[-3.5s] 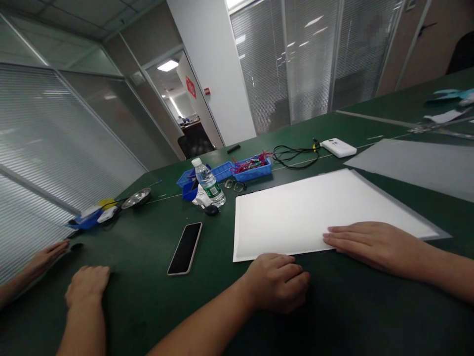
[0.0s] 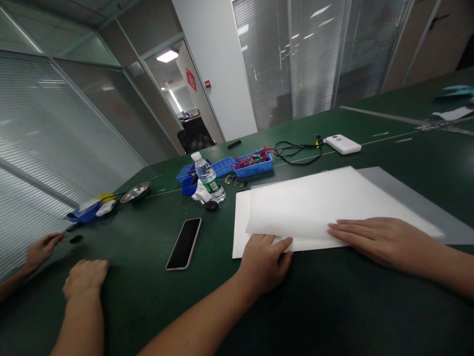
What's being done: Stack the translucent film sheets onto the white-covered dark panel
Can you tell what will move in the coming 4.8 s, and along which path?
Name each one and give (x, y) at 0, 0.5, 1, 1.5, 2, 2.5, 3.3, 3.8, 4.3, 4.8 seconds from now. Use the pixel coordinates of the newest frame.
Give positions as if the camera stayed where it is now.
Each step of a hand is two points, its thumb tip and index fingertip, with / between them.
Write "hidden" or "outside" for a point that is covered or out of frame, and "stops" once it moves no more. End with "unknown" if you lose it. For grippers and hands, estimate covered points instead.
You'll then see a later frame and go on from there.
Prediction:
translucent film sheet: (341, 205) (321, 205) (319, 206) (316, 209) (311, 209) stops
left hand: (290, 253)/(291, 240) (289, 254)/(288, 248) (293, 265)/(308, 253) (306, 278)/(316, 277) (290, 254)/(291, 238) (289, 254)/(288, 236) (285, 247)/(266, 220) (285, 248)/(266, 220) unknown
right hand: (358, 236)/(331, 231) (353, 244)/(333, 236) (351, 244)/(325, 239) (350, 249)/(324, 240) (353, 223)/(340, 200) (356, 216)/(354, 194) (356, 214)/(353, 197) (356, 215)/(352, 197) (357, 220)/(346, 199) (356, 221)/(346, 199)

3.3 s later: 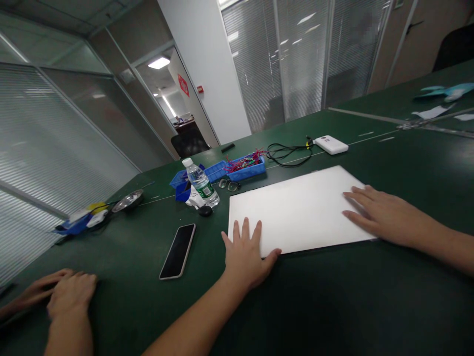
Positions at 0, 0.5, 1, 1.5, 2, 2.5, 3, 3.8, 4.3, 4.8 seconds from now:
right hand: (345, 213)/(342, 195) (346, 213)/(342, 196) (346, 218)/(336, 198) (346, 219)/(336, 198) (345, 218)/(335, 198) (346, 218)/(335, 198) (346, 218)/(335, 198) (346, 218)/(335, 198) (345, 218)/(334, 199) (351, 205)/(358, 190)

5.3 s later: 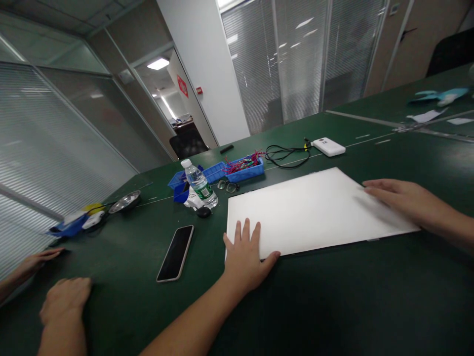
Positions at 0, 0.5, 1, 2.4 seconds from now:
translucent film sheet: (298, 210) (300, 200) (297, 201) (297, 206)
white-covered dark panel: (298, 211) (300, 201) (297, 202) (297, 207)
left hand: (278, 250)/(258, 224) (275, 248)/(256, 221) (273, 248)/(256, 222) (267, 243)/(266, 254)
right hand: (364, 186)/(362, 186) (401, 170)/(376, 166) (380, 183)/(369, 168) (380, 182)/(372, 179)

